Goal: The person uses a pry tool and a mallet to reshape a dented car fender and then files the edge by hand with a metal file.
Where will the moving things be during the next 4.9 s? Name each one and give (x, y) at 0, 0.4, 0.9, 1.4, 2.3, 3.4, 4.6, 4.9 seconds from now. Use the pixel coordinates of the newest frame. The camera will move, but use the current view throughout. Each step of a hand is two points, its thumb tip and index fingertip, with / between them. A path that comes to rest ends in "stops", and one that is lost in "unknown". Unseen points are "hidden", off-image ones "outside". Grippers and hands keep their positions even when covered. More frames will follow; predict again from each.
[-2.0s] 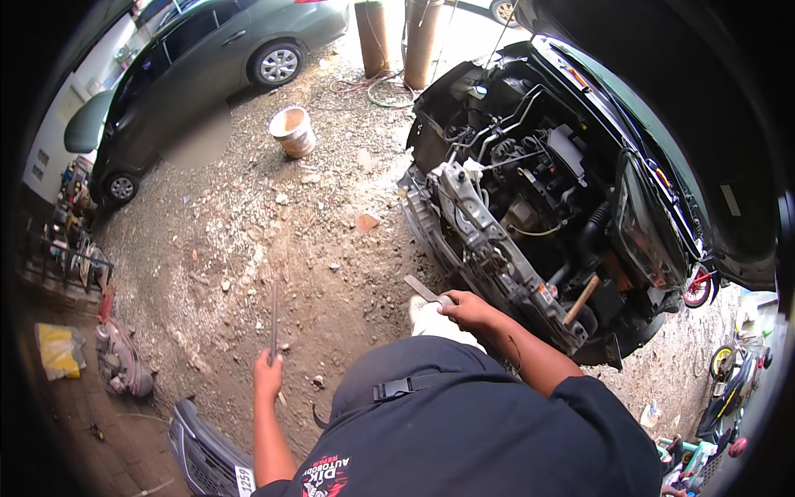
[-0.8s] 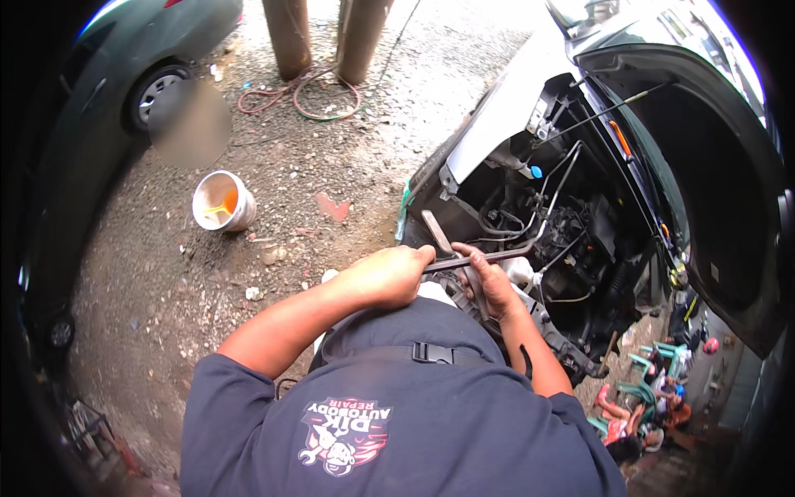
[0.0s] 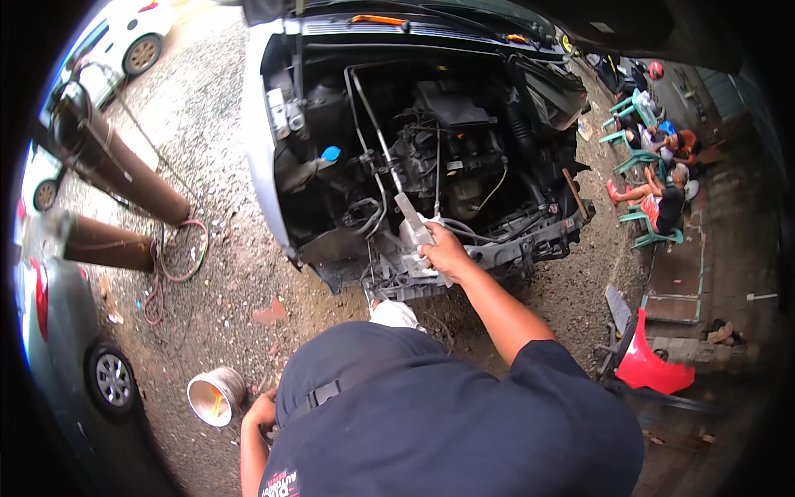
steel pry bar: (287, 325) (284, 316) (331, 213) (359, 206) (345, 128) (280, 187) (274, 192) (276, 194)
bent flat metal file: (416, 224) (458, 148) (454, 104) (451, 95) hidden hidden hidden hidden
wooden-handled body hammer: (574, 194) (574, 194) (574, 194) (574, 194) (588, 198) (335, 230) (323, 217) (348, 213)
left hand: (294, 404)/(286, 390) (257, 315)/(280, 320) (339, 214)/(315, 232) (367, 199)/(344, 219) (345, 113)/(345, 114) (298, 190)/(309, 187) (289, 181)/(295, 174) (294, 189)/(297, 183)
right hand: (420, 248)/(421, 226) (453, 169)/(460, 153) (451, 115)/(458, 107) (446, 109)/(459, 104) (589, 204)/(590, 210) (326, 244)/(327, 235) (313, 235)/(314, 221) (325, 231)/(337, 216)

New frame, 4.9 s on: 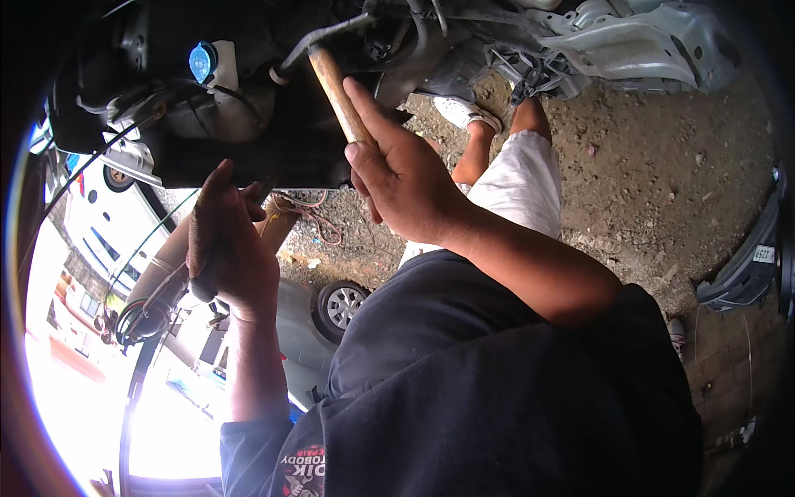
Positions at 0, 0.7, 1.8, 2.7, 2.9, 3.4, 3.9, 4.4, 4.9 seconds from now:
steel pry bar: (224, 242) (231, 250) (225, 251) (226, 246) (225, 247) (207, 248) (207, 250) (209, 250) (214, 249)
wooden-handled body hammer: (339, 99) (338, 147) (369, 56) (319, 99) (404, 49) (409, 40) (366, 47) (366, 52) (351, 119)
left hand: (230, 190)/(226, 166) (225, 203)/(220, 178) (216, 205)/(211, 178) (217, 201)/(211, 177) (215, 200)/(210, 174) (199, 197)/(193, 176) (201, 198)/(197, 174) (204, 196)/(198, 174) (210, 196)/(206, 174)
right hand: (348, 153)/(346, 92) (362, 173)/(347, 130) (374, 113)/(373, 52) (334, 149)/(329, 88) (376, 88)/(429, 10) (406, 99)/(424, 29) (369, 94)/(376, 34) (378, 111)/(372, 44) (369, 158)/(356, 108)

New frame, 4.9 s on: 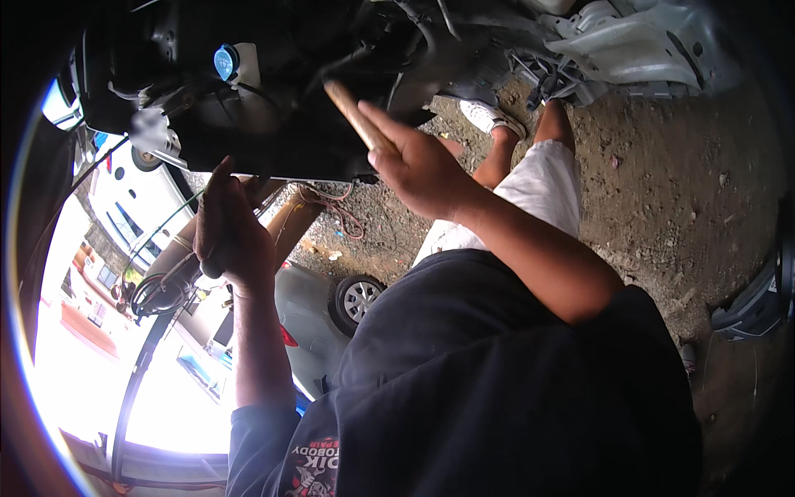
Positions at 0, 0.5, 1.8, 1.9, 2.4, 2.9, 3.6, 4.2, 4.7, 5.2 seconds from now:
steel pry bar: (230, 230) (237, 227) (387, 102) (377, 102) (357, 103) (341, 137) (205, 215) (220, 219) (225, 224) (216, 223)
wooden-handled body hammer: (358, 119) (390, 90) (543, 43) (530, 38) (545, 62) (513, 74) (422, 135) (337, 137) (320, 80) (381, 103)
left hand: (229, 182)/(227, 163) (238, 182)/(236, 164) (434, 110)/(437, 100) (419, 108)/(423, 99) (406, 109)/(408, 99) (371, 133)/(370, 125) (210, 169)/(227, 162) (214, 170)/(236, 168) (221, 173)/(237, 163) (191, 183)/(227, 176)
right hand: (376, 156)/(367, 109) (409, 143)/(404, 82) (568, 84)/(529, 3) (549, 74)/outside (572, 101)/(544, 35) (535, 116)/(518, 54) (452, 174)/(433, 122) (354, 175)/(350, 125) (325, 155)/(320, 88) (403, 146)/(394, 93)

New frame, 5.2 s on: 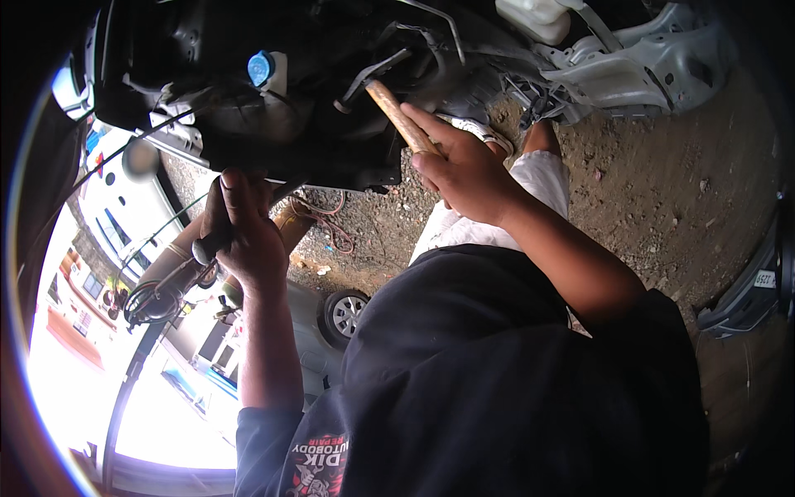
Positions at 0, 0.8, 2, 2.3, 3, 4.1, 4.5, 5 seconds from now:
steel pry bar: (244, 219) (358, 161) (285, 210) (288, 213) (287, 214) (304, 163) (336, 152) (322, 159)
wooden-handled body hammer: (400, 119) (431, 80) (360, 145) (328, 164) (381, 102) (357, 113) (358, 87) (399, 59)
left hand: (223, 177)/(255, 175) (492, 235)/(495, 203) (334, 192)/(322, 188) (342, 199)/(331, 195) (335, 193)/(321, 185) (354, 159)/(343, 145) (389, 148)/(382, 131) (376, 148)/(367, 135)
right hand: (420, 159)/(411, 111) (503, 106)/(485, 62) (395, 187)/(373, 134) (356, 190)/(334, 143) (398, 137)/(388, 87) (379, 138)/(360, 94) (394, 99)/(380, 57) (403, 73)/(390, 63)

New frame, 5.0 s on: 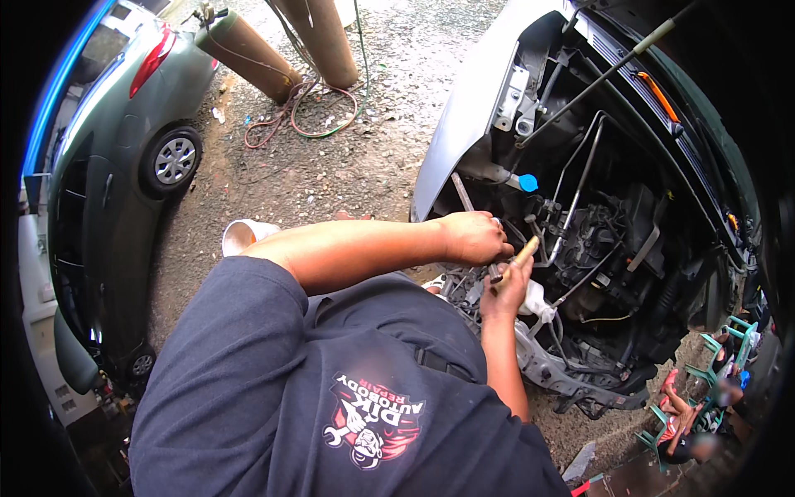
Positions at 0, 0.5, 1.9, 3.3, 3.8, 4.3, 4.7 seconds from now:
steel pry bar: (473, 219) (472, 207) (472, 217) (309, 314) (343, 315) (438, 278) (477, 214)
bent flat metal file: (645, 247) (645, 247) (645, 247) (645, 247) (660, 224) (655, 247) (597, 245)
wooden-handled body hammer: (520, 258) (513, 257) (503, 230) (533, 201) (527, 224) stops
left hand: (489, 259)/(492, 252) (486, 253)/(491, 248) (485, 268)/(504, 264) (286, 291)/(309, 309) (294, 359)/(315, 340) (438, 303)/(440, 286) (483, 234)/(484, 228)
right hand: (512, 259)/(511, 245) (514, 271)/(520, 251) (495, 271)/(504, 244) (541, 224)/(542, 211) (637, 232)/(657, 231) (649, 265)/(649, 271) (611, 271)/(620, 274)

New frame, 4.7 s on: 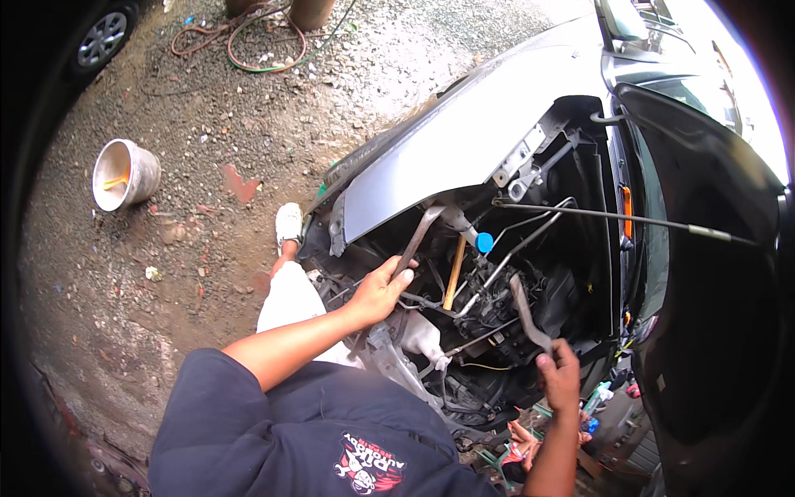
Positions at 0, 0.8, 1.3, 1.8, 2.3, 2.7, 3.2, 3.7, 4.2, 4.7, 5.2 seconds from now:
bent flat metal file: (532, 327) (465, 102) (449, 122) (462, 128) (460, 119) (444, 98) (447, 91) (452, 111) (470, 113) (465, 118) (474, 111)
left hand: (413, 275)/(412, 266) (423, 202)/(423, 197) (420, 206)/(418, 199) (416, 206)/(415, 199) (409, 204)/(409, 196) (406, 201)/(406, 193) (406, 198)/(406, 189) (409, 202)/(407, 189) (411, 195)/(411, 189) (410, 199)/(410, 194) (408, 196)/(404, 188)
right hand: (539, 354)/(542, 355) (504, 121)/(494, 95) (488, 131)/(476, 115) (519, 127)/(491, 106) (510, 120)/(502, 107) (504, 111)/(496, 96) (504, 105)/(506, 102) (505, 108)/(497, 97) (518, 95)/(511, 88) (516, 108)/(508, 101) (514, 96)/(516, 101)

